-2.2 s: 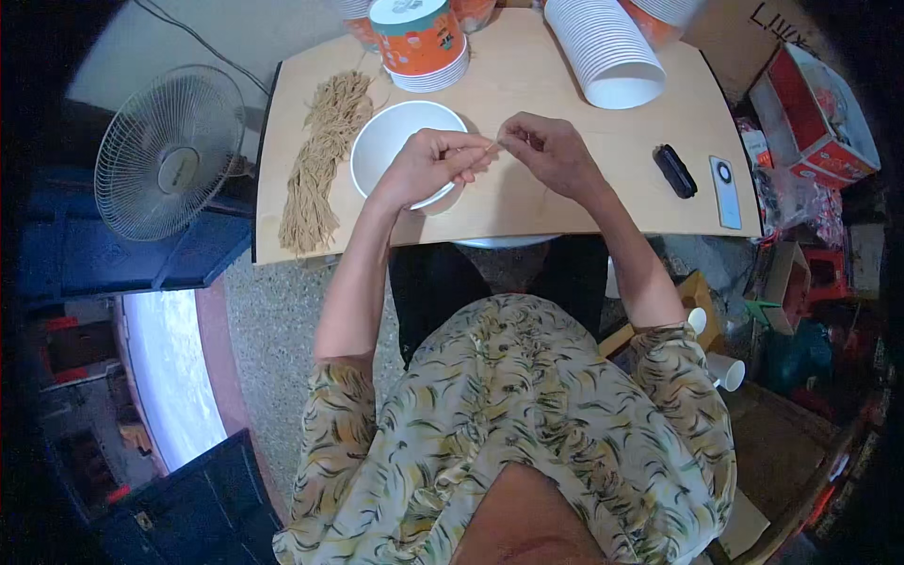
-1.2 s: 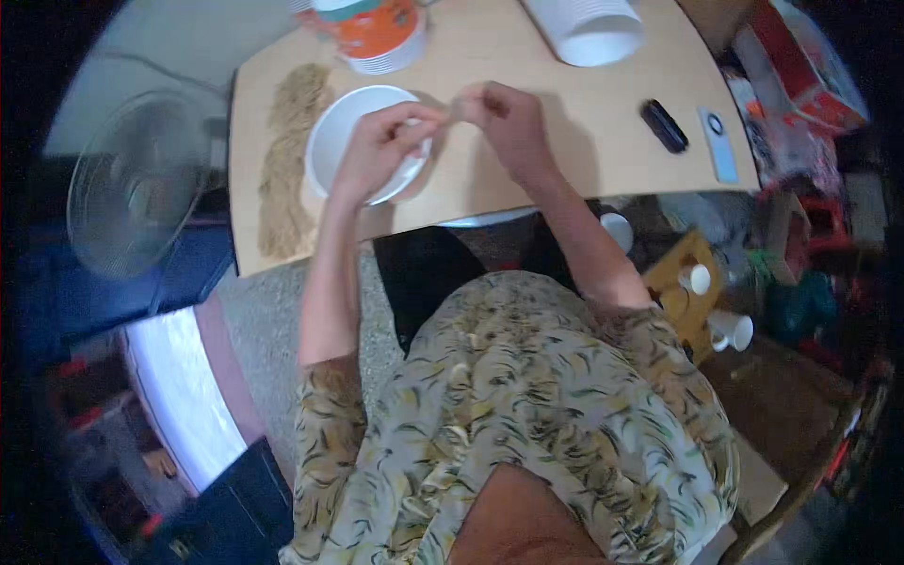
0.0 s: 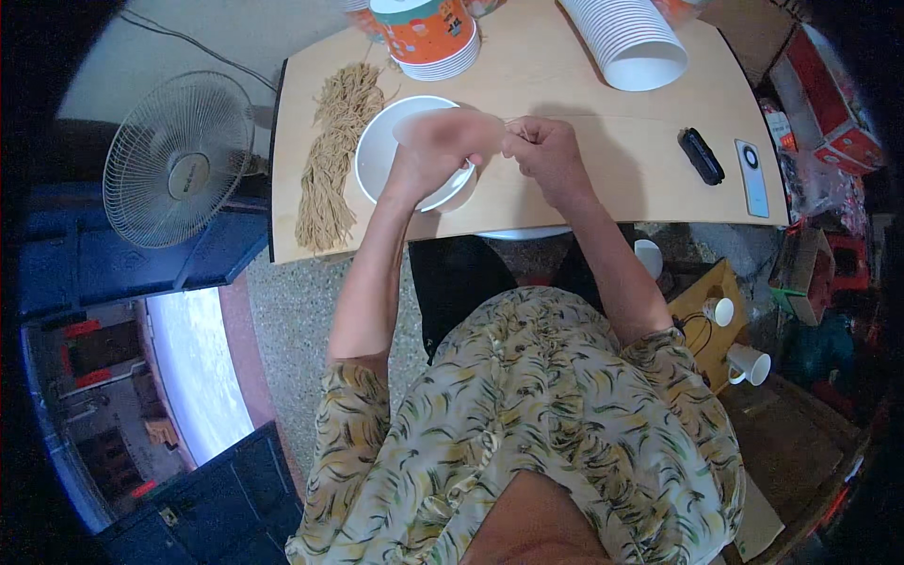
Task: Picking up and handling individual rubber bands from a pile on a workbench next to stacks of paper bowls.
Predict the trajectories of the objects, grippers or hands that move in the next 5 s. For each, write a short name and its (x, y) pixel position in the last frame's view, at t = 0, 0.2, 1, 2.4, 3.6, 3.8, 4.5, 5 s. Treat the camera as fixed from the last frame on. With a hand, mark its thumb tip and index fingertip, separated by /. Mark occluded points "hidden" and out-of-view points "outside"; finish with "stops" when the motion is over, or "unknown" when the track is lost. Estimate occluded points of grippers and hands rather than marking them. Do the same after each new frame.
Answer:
tan string: (504, 127) (506, 125) (494, 131) hidden (494, 138) stops

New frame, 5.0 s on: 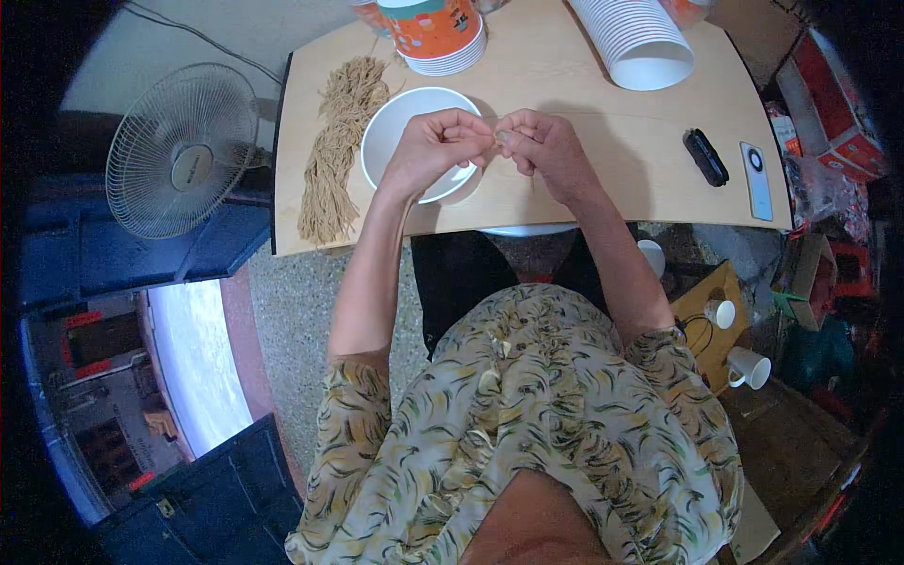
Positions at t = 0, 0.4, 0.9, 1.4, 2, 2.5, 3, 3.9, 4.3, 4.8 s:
tan string: (497, 138) (500, 138) (488, 137) (499, 152) (499, 164) (503, 164) (505, 119) (496, 139) (504, 143) (528, 138)
white paper bowl: (422, 145) (422, 145) (422, 145) (422, 145) (422, 145) (422, 145) (422, 145) (422, 145) (403, 149) (409, 148)
left hand: (486, 145)/(489, 134) (485, 138)/(488, 131) (477, 130)/(483, 130) (476, 131)/(482, 132) (475, 131)/(480, 132) (480, 143)/(482, 131) (481, 141)/(486, 126) (490, 158)/(492, 126) (479, 153)/(490, 126) (504, 144)/(506, 162)
right hand: (503, 137)/(498, 131) (510, 137)/(502, 127) (490, 146)/(502, 134) (503, 140)/(508, 137) (505, 144)/(510, 129) (509, 142)/(505, 136) (512, 117)/(505, 110) (512, 132)/(515, 133) (540, 139)/(545, 141) (553, 129)/(558, 130)

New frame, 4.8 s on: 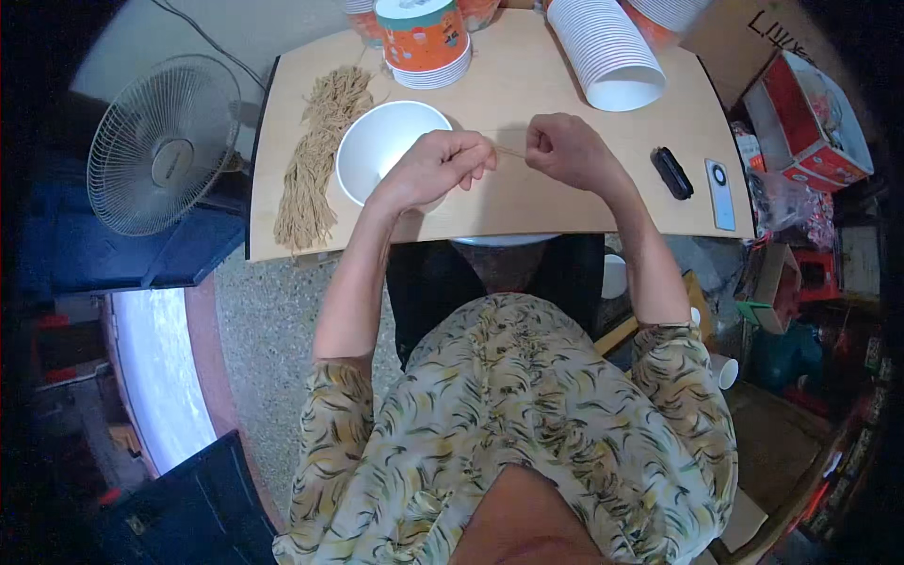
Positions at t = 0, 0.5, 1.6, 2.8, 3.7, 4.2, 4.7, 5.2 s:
tan string: (510, 151) (494, 152) (502, 150) (490, 148) (482, 148) (479, 148) stops
left hand: (488, 155)/(488, 173) (481, 157)/(481, 174) (484, 149)/(488, 159) (472, 158)/(471, 154) (471, 158)/(472, 141) (460, 150)/(461, 146) (463, 144)/(464, 140) (462, 152)/(465, 146)
right hand: (533, 144)/(537, 145) (502, 150)/(494, 149) (521, 149)/(522, 145) (504, 138)/(501, 138) (484, 139)/(485, 148) (505, 125)/(497, 122) (480, 152)/(486, 146) (482, 150)/(481, 150)

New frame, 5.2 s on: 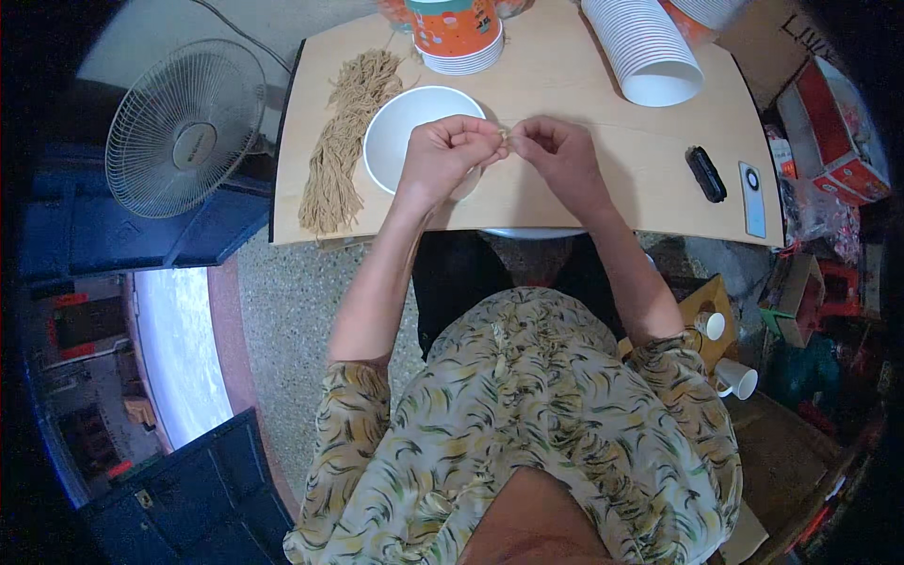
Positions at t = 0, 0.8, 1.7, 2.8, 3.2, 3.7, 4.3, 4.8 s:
left hand: (495, 140)/(497, 135) (494, 144)/(496, 137) (483, 145)/(486, 138) (494, 155)/(488, 148) (495, 153)/(490, 149) (493, 153)/(492, 141) (493, 151)/(499, 153) (497, 147)/(504, 143)

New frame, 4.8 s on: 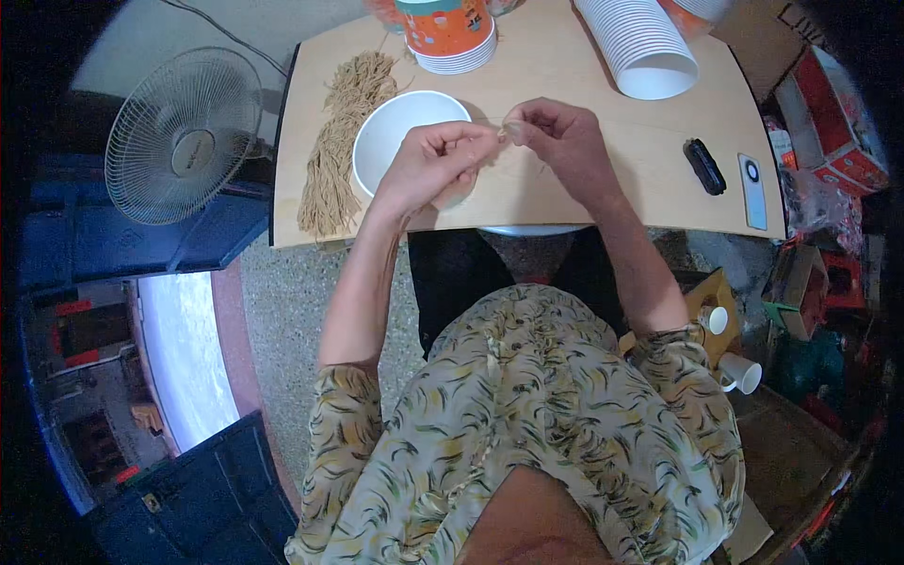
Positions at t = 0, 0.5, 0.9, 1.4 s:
tan string: (503, 134) (528, 157) (567, 170) (570, 150)
white paper bowl: (414, 148) (428, 153) (424, 150) (423, 126)
left hand: (487, 146)/(495, 141) (493, 169)/(492, 161) (492, 170)/(488, 165) (472, 165)/(474, 156)
right hand: (514, 126)/(511, 124) (557, 160)/(563, 161) (668, 186)/(668, 187) (675, 171)/(666, 173)

